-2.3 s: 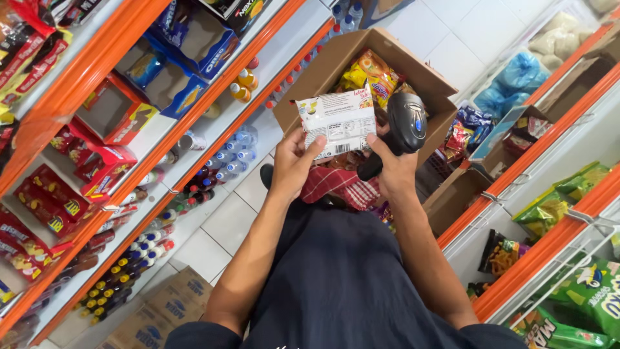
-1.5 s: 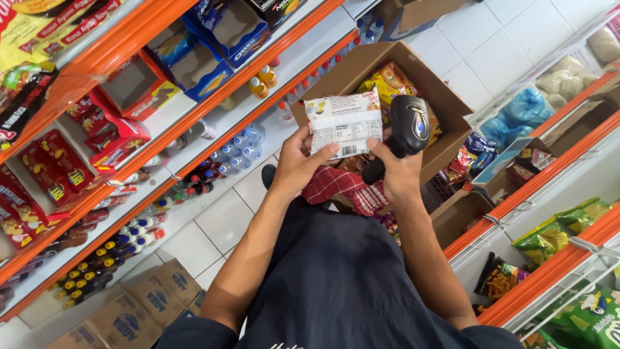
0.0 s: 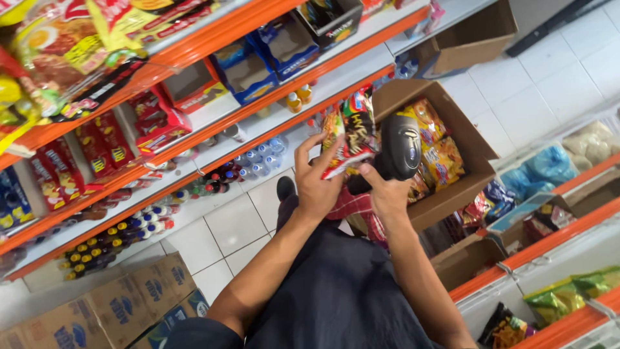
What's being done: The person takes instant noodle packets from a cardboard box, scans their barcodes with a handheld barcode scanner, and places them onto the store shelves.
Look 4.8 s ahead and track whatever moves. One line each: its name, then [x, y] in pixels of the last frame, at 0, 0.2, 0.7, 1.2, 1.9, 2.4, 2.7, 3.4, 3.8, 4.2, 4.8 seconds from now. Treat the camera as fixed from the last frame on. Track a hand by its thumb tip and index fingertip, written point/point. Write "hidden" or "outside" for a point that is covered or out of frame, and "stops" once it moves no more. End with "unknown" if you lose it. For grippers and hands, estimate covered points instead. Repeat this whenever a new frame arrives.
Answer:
black handheld barcode scanner: [400, 145] [401, 138] [392, 90] [345, 31] [288, 28] [335, 87] [383, 189] [406, 210] [410, 208] [411, 207] [414, 201]
red and black Indomie noodle packet with white back: [349, 133] [345, 126] [318, 114] outside outside outside hidden hidden hidden hidden hidden
orange and black Sedaap noodle packet: hidden hidden hidden hidden hidden hidden hidden [377, 188] [377, 188] [374, 191] [384, 178]
left hand: [344, 161]/[340, 135] [352, 177]/[346, 148] [302, 151]/[285, 116] [238, 9]/outside outside [244, 55]/[229, 32] [341, 173]/[341, 170] [363, 190]/[385, 176] [353, 216]/[361, 204] [345, 202]/[352, 191] [353, 198]/[358, 189]
right hand: [360, 165]/[383, 136] [355, 152]/[381, 127] [365, 119]/[371, 76] [306, 36]/[327, 16] [272, 37]/outside [302, 95]/[312, 71] [363, 191]/[363, 188] [397, 211]/[388, 208] [400, 210]/[392, 206] [400, 210]/[392, 206] [405, 203]/[395, 200]

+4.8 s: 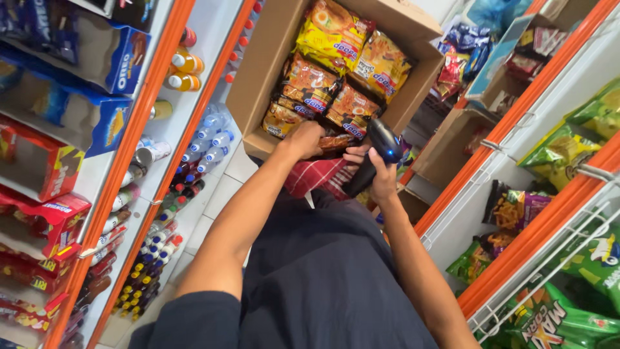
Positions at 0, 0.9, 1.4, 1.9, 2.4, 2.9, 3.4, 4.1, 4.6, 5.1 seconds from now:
black handheld barcode scanner: [384, 142] [320, 129] [226, 209] [34, 323] outside outside outside outside outside outside
orange and black Sedaap noodle packet: [332, 139] [221, 257] outside outside outside outside outside outside outside outside
left hand: [320, 150]/[322, 137] [244, 219]/[206, 186] [161, 286]/[152, 258] outside outside outside outside outside outside outside
right hand: [372, 150]/[361, 148] [303, 166]/[300, 132] [226, 244]/[212, 208] [58, 340]/[44, 330] outside outside outside outside outside outside

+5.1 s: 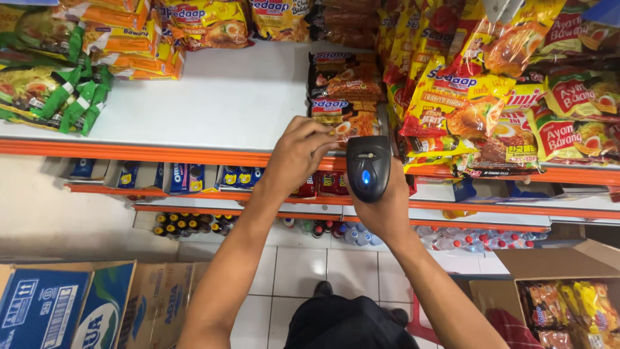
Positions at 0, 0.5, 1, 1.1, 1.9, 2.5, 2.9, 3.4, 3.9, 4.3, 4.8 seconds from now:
black handheld barcode scanner: [368, 168] [364, 155] [363, 167] [384, 201] outside outside outside outside [600, 338] [565, 308] [486, 270]
orange and black Sedaap noodle packet: [347, 121] [354, 112] stops
orange and black Sedaap noodle packet: [546, 304] [546, 304] [546, 304] [546, 304] [546, 304] [496, 296] [489, 295] [538, 298] [556, 319] [509, 276] [434, 238]
left hand: [337, 148]/[338, 136] [337, 145]/[343, 126] [331, 134]/[331, 123] [337, 157]/[336, 159] [509, 342]/[520, 332] [486, 294]/[461, 278] [481, 289]/[465, 285] [519, 303]/[509, 295] [522, 293]/[524, 282] [493, 280]/[484, 254] [425, 256]/[416, 237]
right hand: [348, 177]/[365, 158] [346, 170]/[359, 150] [344, 179]/[357, 163] [364, 215]/[374, 196] outside outside outside outside [575, 339]/[576, 326] [532, 314]/[545, 293] [451, 274]/[466, 255]

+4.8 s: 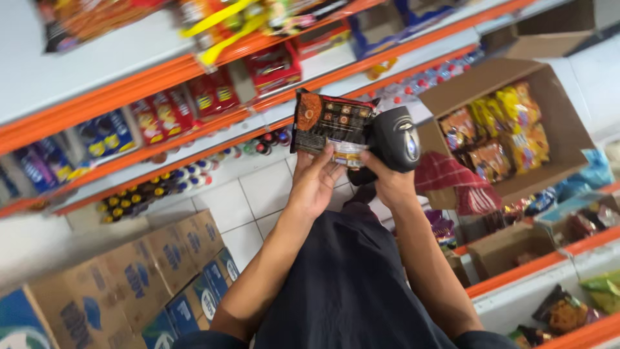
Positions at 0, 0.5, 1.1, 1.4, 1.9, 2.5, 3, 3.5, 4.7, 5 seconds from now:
black handheld barcode scanner: [395, 140] [362, 136] [345, 165] [332, 179] [281, 112] [209, 29] [193, 34] [263, 95] [458, 233] [460, 229]
orange and black Sedaap noodle packet: [333, 127] [287, 133] [256, 144] [244, 156] [209, 127] [96, 15] outside outside stops
orange and black Sedaap noodle packet: [489, 162] [489, 162] [489, 162] [489, 162] [489, 162] [489, 162] [489, 162] [489, 162] [489, 162] [482, 191]
left hand: [327, 149]/[321, 132] [293, 158]/[277, 143] [273, 159]/[253, 153] [263, 169]/[240, 163] [205, 158]/[171, 149] [129, 71]/[95, 33] [136, 7]/outside [182, 81]/[177, 74] [424, 197]/[415, 182] [419, 188]/[412, 188]
right hand: [363, 156]/[373, 132] [332, 164]/[342, 146] [339, 191]/[336, 189] [327, 206]/[329, 205] [260, 152]/[256, 117] [181, 56]/[191, 33] [172, 59]/[181, 35] [236, 110]/[239, 94] [449, 229]/[443, 225] [452, 226]/[444, 222]

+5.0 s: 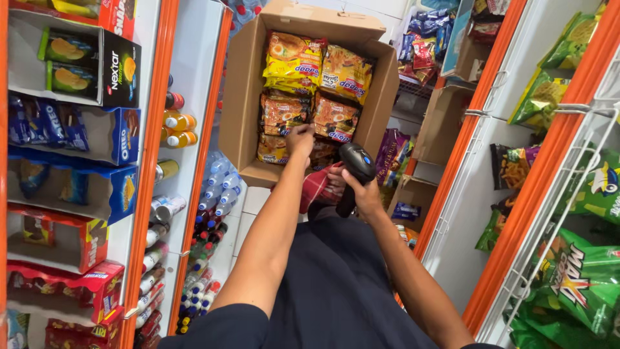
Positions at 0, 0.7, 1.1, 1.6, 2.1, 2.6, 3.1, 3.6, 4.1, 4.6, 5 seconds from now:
black handheld barcode scanner: [356, 163] [368, 156] [347, 152] [299, 171] [225, 232] [165, 297] outside outside outside outside outside
orange and black Sedaap noodle packet: [335, 118] [324, 118] [263, 239] [124, 347] outside outside outside outside outside outside outside
left hand: [313, 124]/[310, 126] [305, 128]/[302, 128] [262, 196]/[257, 192] [174, 233]/[165, 207] [167, 288]/[142, 262] outside/[103, 329] outside outside outside outside outside
right hand: [344, 172]/[339, 167] [356, 163]/[347, 164] [361, 137]/[329, 143] [282, 199]/[276, 169] [217, 255]/[211, 229] [163, 316]/[150, 303] outside outside outside outside outside

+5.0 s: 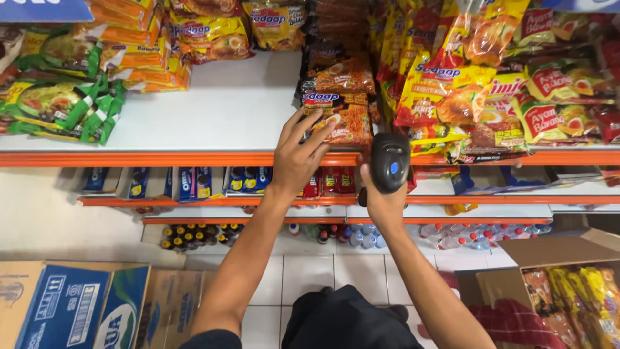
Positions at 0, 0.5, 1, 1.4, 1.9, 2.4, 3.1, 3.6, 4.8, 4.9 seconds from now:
black handheld barcode scanner: [389, 161] [380, 164] [359, 144] [375, 179] [472, 294] [543, 339] [489, 286] [543, 306] [543, 280] [535, 276]
orange and black Sedaap noodle packet: [336, 118] [341, 97] [350, 101] [346, 95] hidden hidden hidden hidden hidden hidden
orange and black Sedaap noodle packet: [539, 289] [539, 289] [539, 289] [539, 289] [539, 289] [539, 289] [519, 286] [542, 294] [491, 247] [479, 242]
left hand: [328, 147]/[334, 122] [336, 121]/[324, 81] [343, 121]/[324, 75] [322, 130]/[317, 125] [439, 286]/[440, 285] [482, 336]/[489, 325] [494, 331]/[499, 325] [521, 295]/[514, 281] [457, 248]/[456, 237] [433, 239]/[445, 240]
right hand: [363, 167]/[373, 159] [355, 169]/[366, 169] [340, 158]/[350, 145] [354, 189]/[362, 179] [456, 295]/[460, 289] [526, 337]/[527, 337] [486, 295]/[493, 287] [533, 316]/[529, 303] [506, 278]/[517, 274] [495, 273]/[510, 269]

